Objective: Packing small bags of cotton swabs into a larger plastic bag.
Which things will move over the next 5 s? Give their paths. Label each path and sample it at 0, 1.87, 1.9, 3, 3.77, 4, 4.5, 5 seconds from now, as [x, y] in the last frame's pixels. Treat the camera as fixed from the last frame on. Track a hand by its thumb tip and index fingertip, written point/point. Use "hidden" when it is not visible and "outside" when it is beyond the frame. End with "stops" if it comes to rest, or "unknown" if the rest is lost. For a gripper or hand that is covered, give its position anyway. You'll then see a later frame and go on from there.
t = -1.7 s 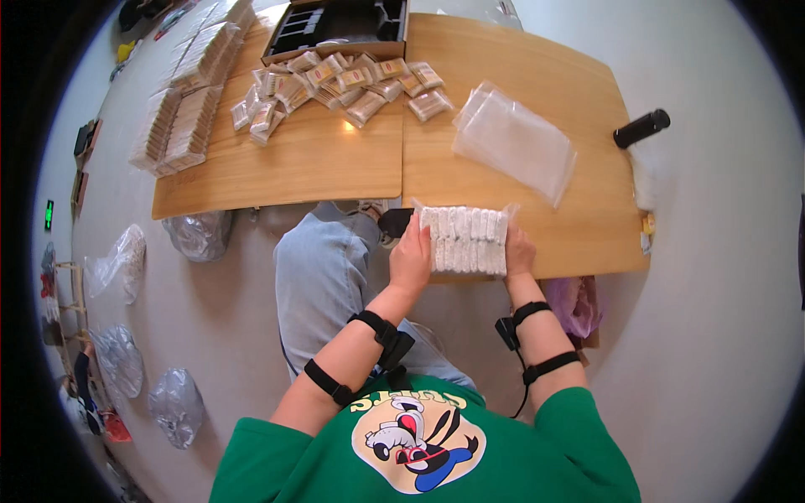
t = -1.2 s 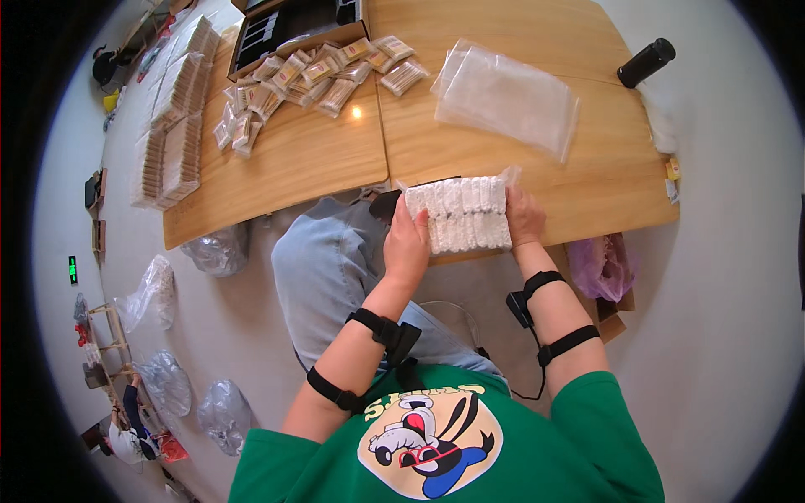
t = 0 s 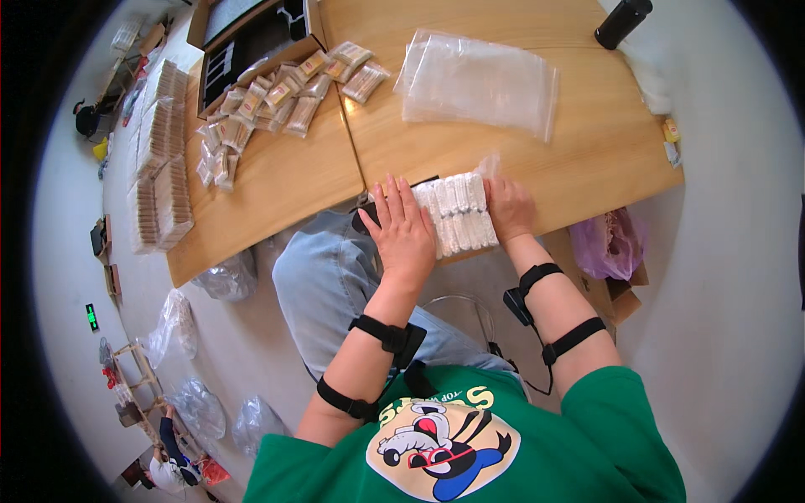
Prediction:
large clear bag filled with swab packs: [450, 216] [433, 220] [433, 220] [436, 212] [433, 214] [433, 217] [434, 214] [424, 229]
left hand: [422, 209]/[398, 180] [471, 202]/[452, 169] [473, 202]/[454, 170] [462, 196]/[435, 165] [439, 204]/[406, 174] [399, 212]/[353, 198] [380, 211]/[387, 201] [364, 184]/[362, 164]
right hand: [486, 182]/[494, 187] [482, 182]/[490, 187] [482, 183]/[490, 188] [480, 177]/[485, 180] [477, 182]/[486, 187] [479, 180]/[485, 184] [473, 168]/[478, 174] [419, 211]/[428, 195]

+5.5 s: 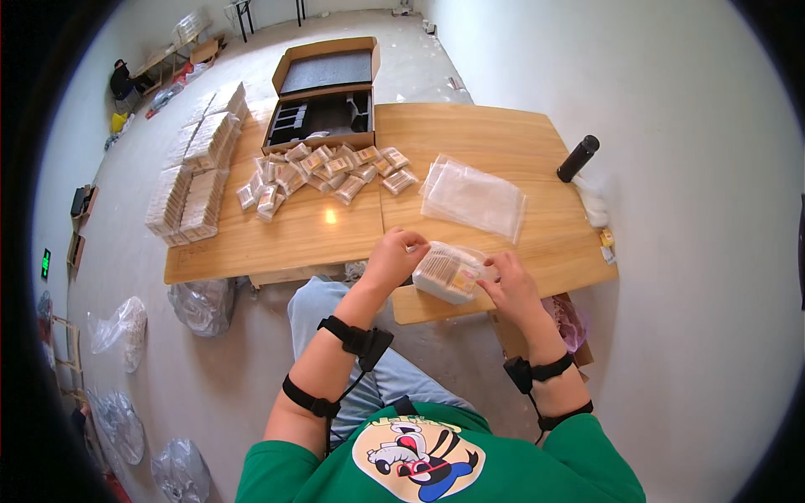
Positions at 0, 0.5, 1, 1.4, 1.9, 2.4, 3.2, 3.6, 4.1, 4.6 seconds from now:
large clear bag filled with swab packs: [449, 273] [440, 261] [451, 277] [459, 299] [456, 304] [463, 293] [436, 273] [438, 269] [436, 270] [441, 266]
small pack of cotton swabs: hidden hidden hidden [343, 171] [368, 173] [372, 187] [452, 276] [470, 282] [459, 267] [428, 269]
small pack of cotton swabs: hidden hidden hidden hidden [331, 177] [330, 211] stops
left hand: [428, 244]/[423, 242] [406, 251]/[407, 244] [365, 224]/[361, 216] [360, 189]/[355, 166] [370, 192]/[367, 176] [379, 199]/[383, 188] [437, 289]/[439, 270] [418, 259]/[402, 241] [412, 257]/[406, 248] [415, 271]/[410, 251]
right hand: [482, 284]/[489, 264] [488, 269]/[488, 262] [503, 266]/[505, 261] [495, 273]/[498, 271] [494, 273]/[498, 269] [495, 275]/[500, 272] [501, 279]/[499, 268] [485, 288]/[481, 276] [479, 278]/[470, 262] [440, 286]/[436, 267]

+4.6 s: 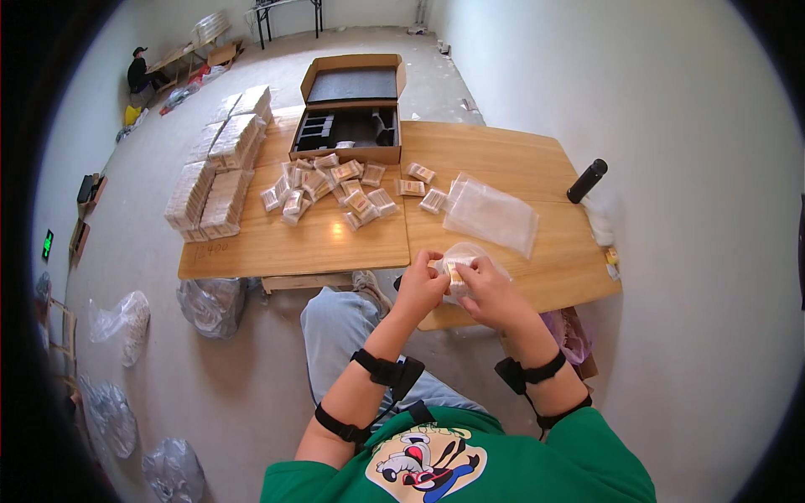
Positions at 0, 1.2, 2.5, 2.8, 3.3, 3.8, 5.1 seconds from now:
large clear bag filled with swab packs: [469, 273] [463, 289] [467, 276] [462, 275] [471, 275] [467, 282] [466, 285]
small pack of cotton swabs: [358, 219] [371, 218] [488, 279] [481, 275] [489, 270] hidden hidden
left hand: [444, 277]/[439, 259] [368, 224]/[366, 207] [477, 298]/[484, 290] [473, 288]/[467, 281] [442, 289]/[440, 281] [428, 277]/[425, 267] [438, 277]/[432, 274]
right hand: [467, 292]/[465, 273] [516, 303]/[500, 288] [507, 290]/[509, 288] [505, 285]/[507, 282] [510, 279]/[515, 276] [511, 289]/[515, 285] [509, 287]/[513, 284]

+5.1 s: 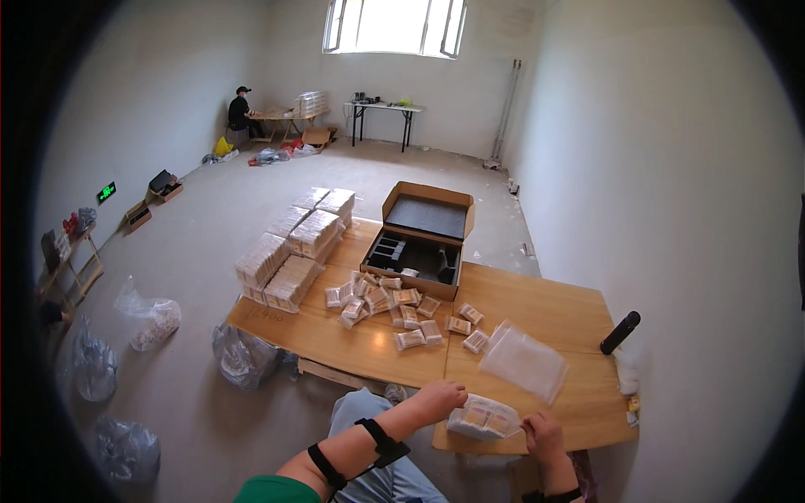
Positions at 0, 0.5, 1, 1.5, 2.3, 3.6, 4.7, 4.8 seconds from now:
left hand: [462, 406]/[457, 403] [464, 409]/[463, 407] [468, 414]/[469, 410] [478, 416]/[479, 413] [483, 421]/[484, 417] [440, 408]/[440, 405] [448, 406]/[444, 396] [456, 402]/[451, 390]
right hand: [523, 425]/[527, 423] [517, 425]/[522, 424] [512, 424]/[517, 422] [507, 422]/[511, 420] [494, 419]/[497, 418] [525, 426]/[530, 424] [536, 416]/[537, 417] [534, 413]/[543, 408]

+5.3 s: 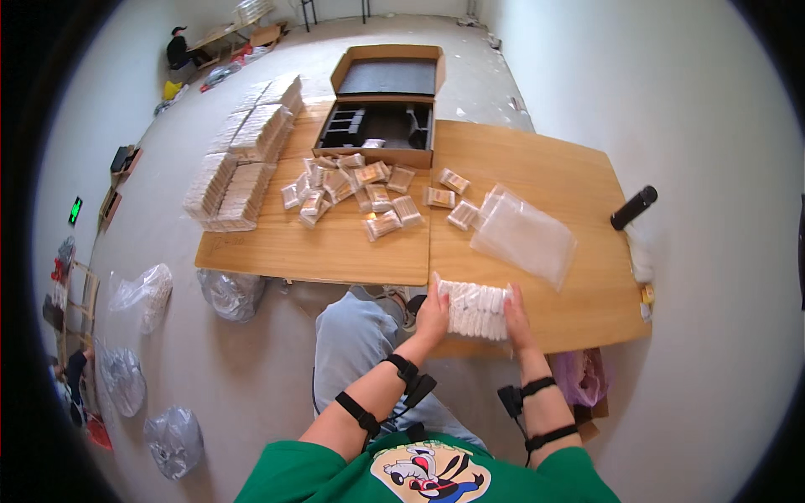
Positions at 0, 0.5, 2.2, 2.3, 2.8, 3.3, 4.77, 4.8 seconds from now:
large clear bag filled with swab packs: [475, 311] [473, 314] [447, 293] [433, 284] [263, 193] [255, 184] [243, 181] [243, 181]
small pack of cotton swabs: [374, 143] [374, 143] [374, 143] [374, 143] [374, 143] [374, 143] [377, 168] [374, 177]
left hand: [446, 295]/[433, 275] [470, 311]/[460, 284] [400, 274]/[410, 274] [380, 270]/[400, 262] [234, 220]/[250, 207] [227, 197]/[237, 200] [370, 171]/[368, 156] [367, 177]/[367, 163]
right hand: [504, 299]/[512, 282] [514, 303]/[507, 291] [499, 271]/[501, 272] [493, 250]/[497, 249] [492, 288]/[494, 277] [507, 301]/[507, 293] [497, 302]/[495, 295] [495, 302]/[494, 294]

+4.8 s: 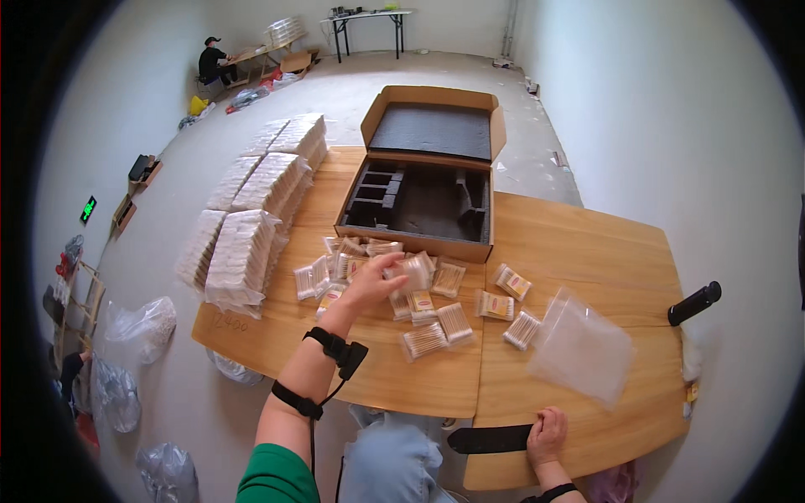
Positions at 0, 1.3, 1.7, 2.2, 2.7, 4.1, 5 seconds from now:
single cotton swab: hidden hidden [365, 354] [348, 388] [408, 345] [656, 317] [656, 317]
left hand: [402, 271]/[401, 251] [386, 272]/[384, 263] [250, 267]/[247, 243] [342, 387]/[339, 375] [419, 352]/[409, 357] [505, 441]/[503, 413] [499, 437]/[501, 410]
right hand: [542, 421]/[542, 414] [545, 420]/[544, 416] [546, 422]/[548, 417] [543, 417]/[544, 410] [538, 413]/[539, 407] [652, 392]/[660, 389] [649, 423]/[655, 413]

